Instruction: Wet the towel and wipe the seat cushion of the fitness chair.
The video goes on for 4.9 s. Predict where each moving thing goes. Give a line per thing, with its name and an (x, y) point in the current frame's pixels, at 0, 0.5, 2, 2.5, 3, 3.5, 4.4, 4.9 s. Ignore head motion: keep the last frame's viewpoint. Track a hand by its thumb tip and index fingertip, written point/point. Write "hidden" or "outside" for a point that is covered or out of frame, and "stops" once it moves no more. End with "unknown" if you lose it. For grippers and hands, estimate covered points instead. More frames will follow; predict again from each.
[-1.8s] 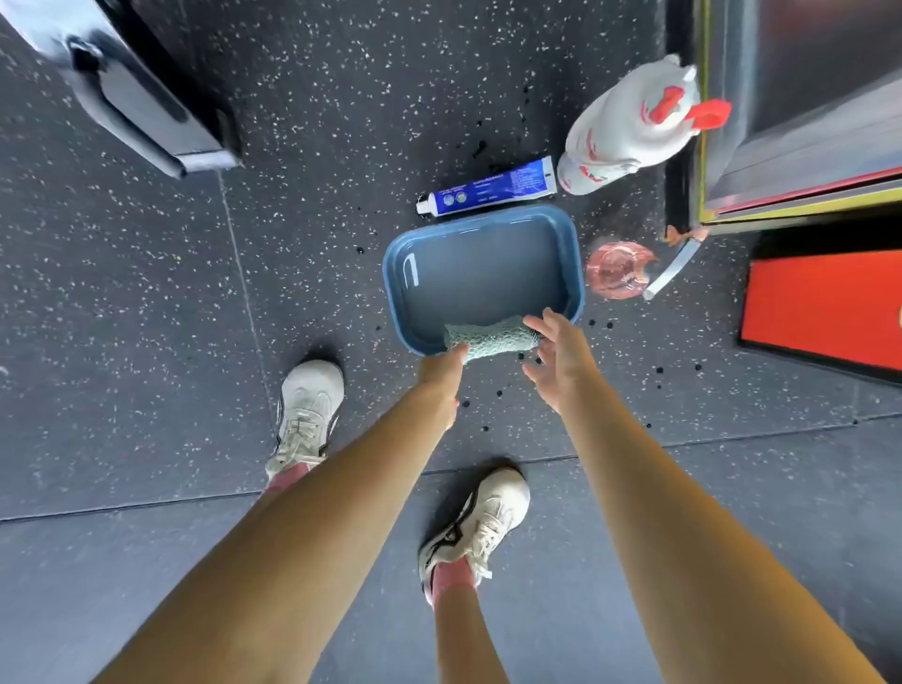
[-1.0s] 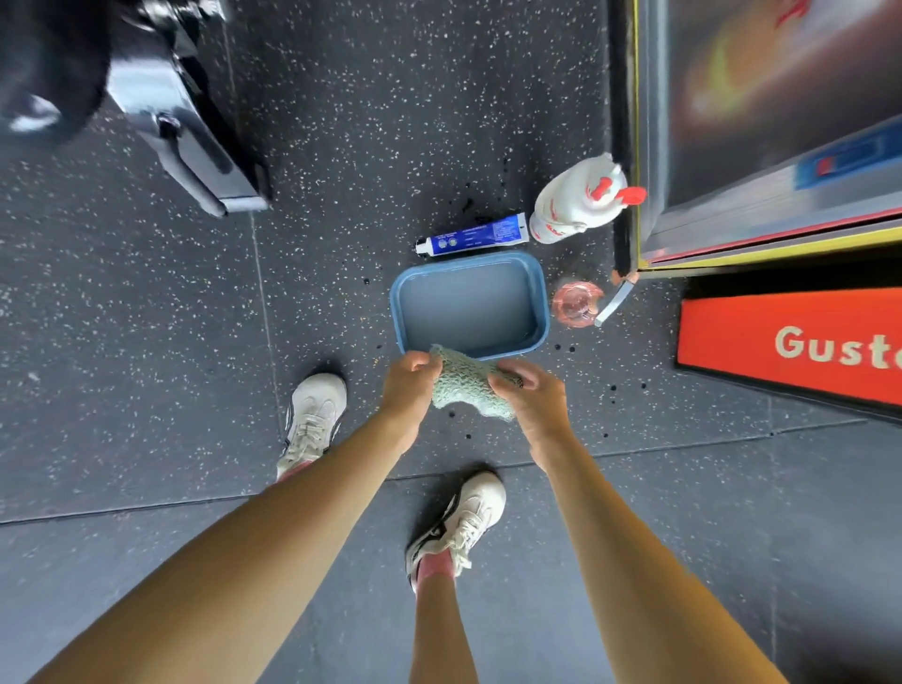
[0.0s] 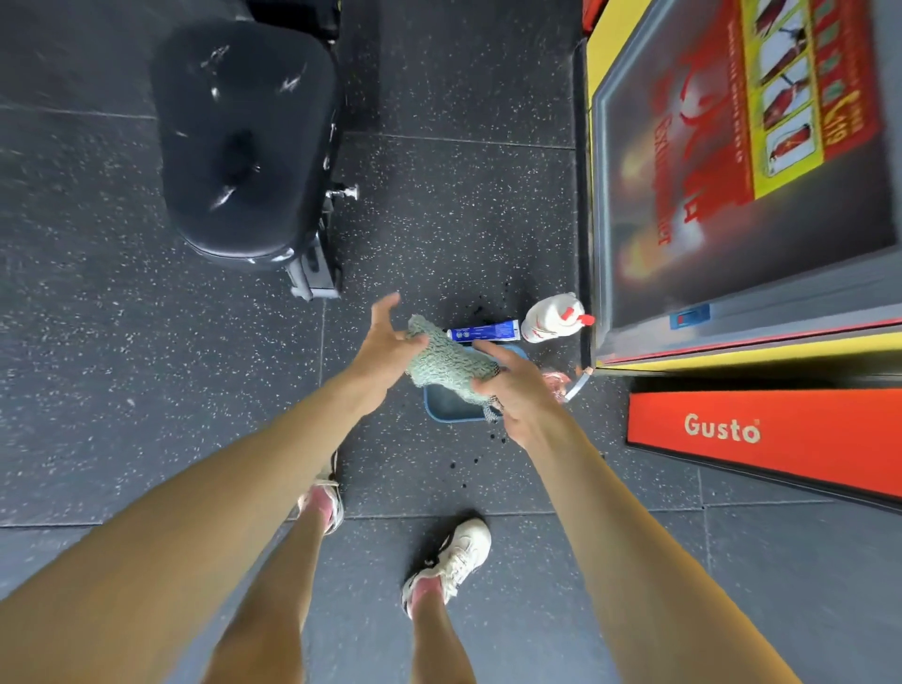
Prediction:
green mesh cleaning towel: (452, 364) (352, 268) (233, 151) (246, 158) (223, 146) (189, 63) (232, 21) (284, 34)
left hand: (429, 334)/(407, 295) (332, 268)/(342, 244) (183, 104)/(221, 134) (226, 136)/(205, 124) (233, 170)/(207, 143) (170, 67)/(178, 43) (205, 39)/(230, 19) (270, 57)/(289, 18)
right hand: (471, 389)/(471, 343) (368, 270)/(381, 258) (262, 129)/(259, 130) (244, 152)/(270, 157) (242, 129)/(229, 148) (277, 92)/(306, 67) (306, 116)/(350, 107) (302, 111)/(349, 100)

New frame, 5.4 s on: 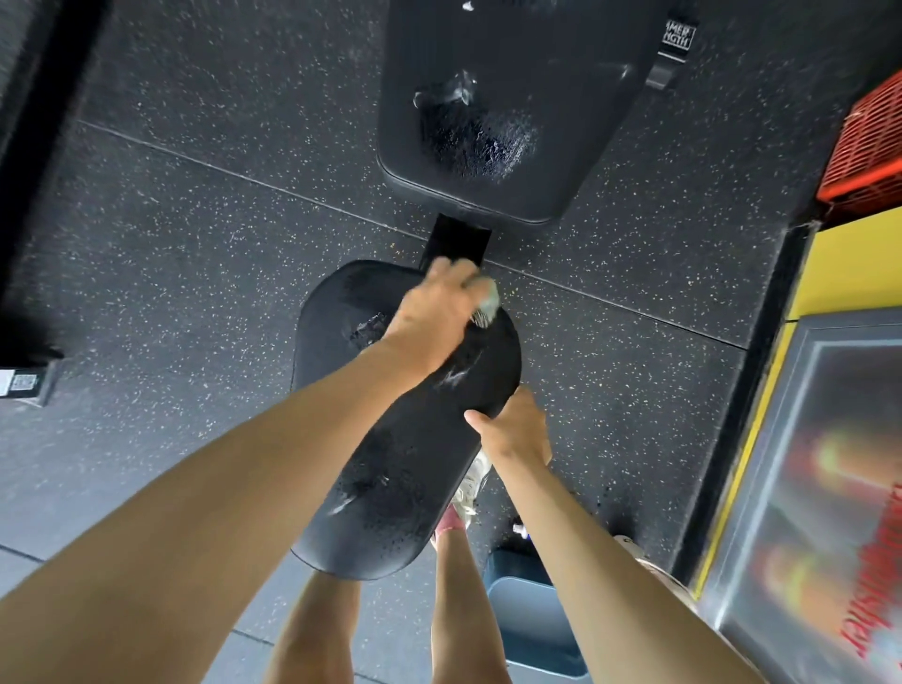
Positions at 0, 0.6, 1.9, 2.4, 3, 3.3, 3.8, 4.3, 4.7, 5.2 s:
green mesh cleaning towel: (481, 302) (510, 373) (506, 432) (472, 350) (445, 399) (426, 380) (373, 310) (365, 271) (359, 345) (334, 314)
left hand: (440, 305)/(484, 283) (471, 368)/(511, 365) (476, 433)/(506, 428) (436, 356)/(468, 346) (407, 390)/(431, 384) (387, 389)/(427, 373) (323, 315)/(378, 299) (331, 273)/(377, 255) (311, 348)/(363, 337) (290, 345)/(334, 305)
right hand: (469, 412)/(504, 404) (470, 411)/(505, 400) (469, 456)/(484, 447) (442, 460)/(483, 440) (444, 433)/(506, 364) (430, 419)/(490, 340) (432, 421)/(483, 328) stops

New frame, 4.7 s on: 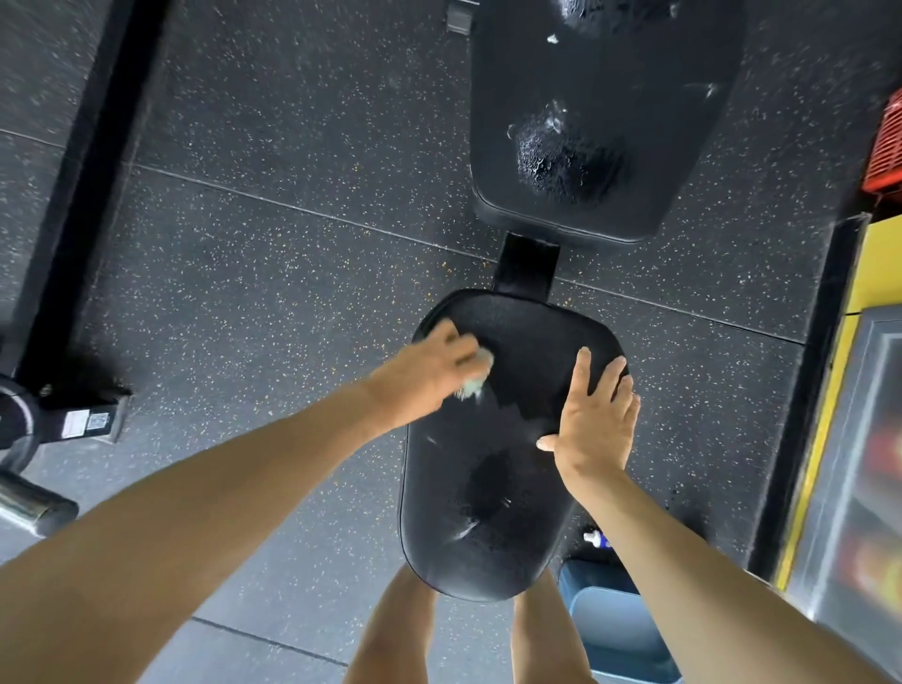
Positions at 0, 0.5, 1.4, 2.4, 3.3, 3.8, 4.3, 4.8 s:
green mesh cleaning towel: (474, 372) (446, 344) (423, 337) (400, 345) (445, 352) (498, 422) (485, 398) (544, 436)
left hand: (426, 378)/(478, 364) (405, 375)/(446, 334) (402, 337)/(428, 317) (381, 342)/(411, 323) (415, 378)/(446, 348) (470, 428)/(503, 398) (454, 419)/(477, 378) (508, 445)/(548, 413)
right hand: (536, 439)/(591, 346) (536, 440)/(590, 347) (537, 439)/(591, 346) (537, 438)/(592, 347) (541, 440)/(621, 368) (571, 457)/(618, 410) (575, 454)/(607, 432) (572, 456)/(602, 433)

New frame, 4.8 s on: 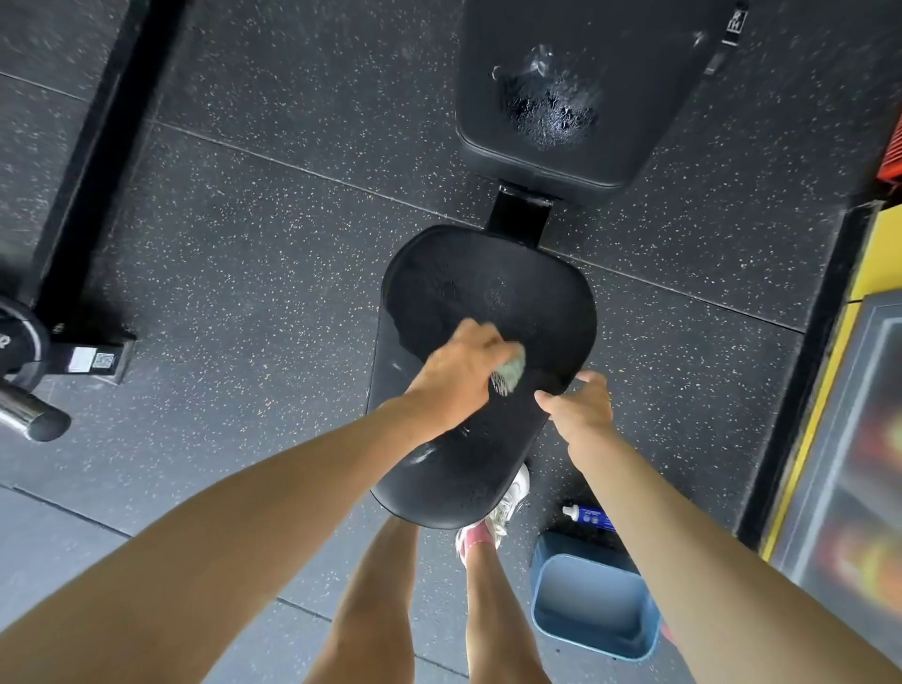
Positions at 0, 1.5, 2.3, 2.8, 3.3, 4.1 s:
green mesh cleaning towel: (506, 368) (525, 408) (471, 407) (414, 398) (393, 360) (400, 297)
left hand: (470, 375)/(512, 347) (507, 410)/(544, 395) (430, 410)/(477, 393) (382, 394)/(426, 383) (367, 352)/(402, 346) (373, 307)/(401, 287)
right hand: (535, 395)/(568, 377) (577, 436)/(597, 371) (561, 438)/(558, 369) (523, 429)/(509, 366) (500, 423)/(499, 364) (515, 430)/(501, 365)

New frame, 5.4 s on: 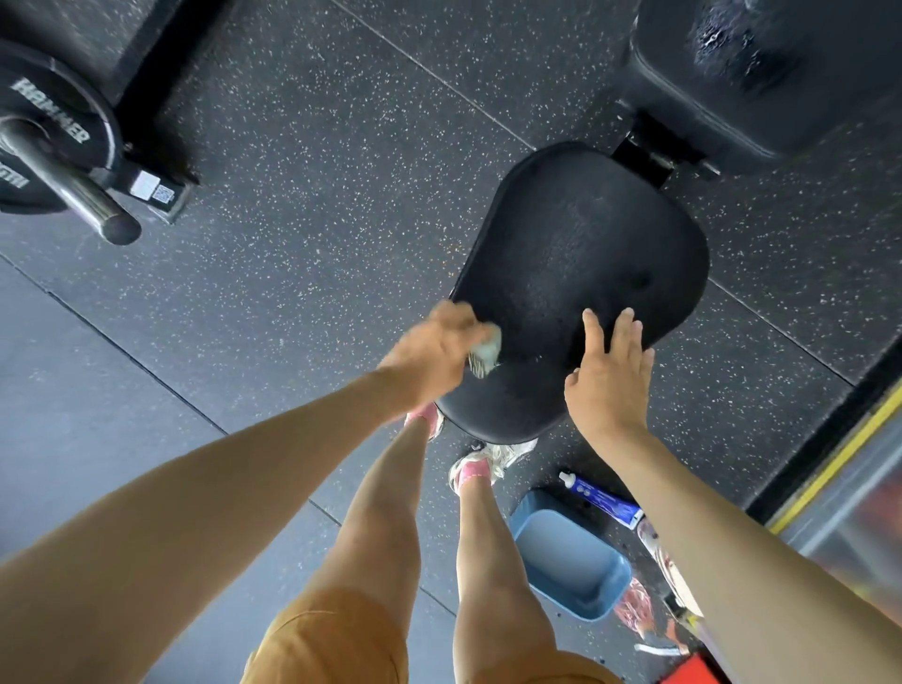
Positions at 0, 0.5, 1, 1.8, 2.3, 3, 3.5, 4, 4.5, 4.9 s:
green mesh cleaning towel: (483, 351) (514, 344) (546, 352) (596, 397) (617, 400) (518, 457) (496, 363) (469, 415) (472, 361) (460, 415)
left hand: (444, 347)/(491, 337) (475, 346)/(511, 328) (505, 361)/(543, 338) (579, 375)/(619, 380) (606, 376)/(625, 376) (507, 439)/(537, 450) (460, 368)/(498, 357) (445, 404)/(483, 405) (439, 363)/(481, 348) (434, 411)/(474, 405)
right hand: (584, 369)/(596, 307) (600, 381)/(634, 337) (636, 415)/(643, 339) (671, 404)/(667, 348) (625, 441)/(629, 411) (576, 472)/(589, 432) (532, 459)/(560, 411) (530, 441)/(561, 412) (528, 458)/(559, 417) (534, 462)/(559, 421)

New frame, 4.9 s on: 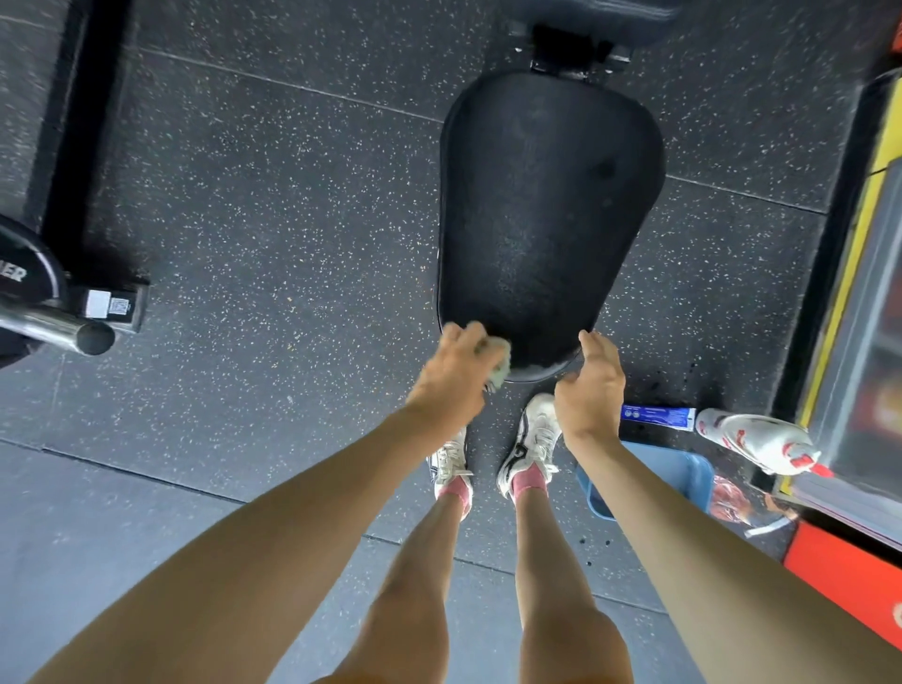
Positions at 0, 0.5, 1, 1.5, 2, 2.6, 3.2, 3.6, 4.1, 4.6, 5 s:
green mesh cleaning towel: (496, 362) (496, 341) (517, 343) (617, 332) (512, 328) (397, 324) (493, 312) (504, 356) (488, 318) (487, 160) (505, 68)
left hand: (469, 369)/(505, 348) (467, 378)/(489, 339) (497, 377)/(506, 339) (595, 346)/(615, 323) (515, 412)/(533, 412) (384, 326)/(400, 318) (468, 330)/(495, 311) (460, 349)/(501, 340) (448, 306)/(487, 307) (455, 167)/(497, 146) (474, 87)/(481, 65)
right hand: (583, 378)/(589, 333) (591, 382)/(587, 340) (612, 337)/(598, 331) (652, 321)/(627, 324) (608, 359)/(586, 349) (592, 357)/(581, 346) (567, 337)/(570, 303) (574, 327)/(576, 294) (564, 299)/(567, 257) (588, 230)/(589, 183) (628, 179)/(633, 129)

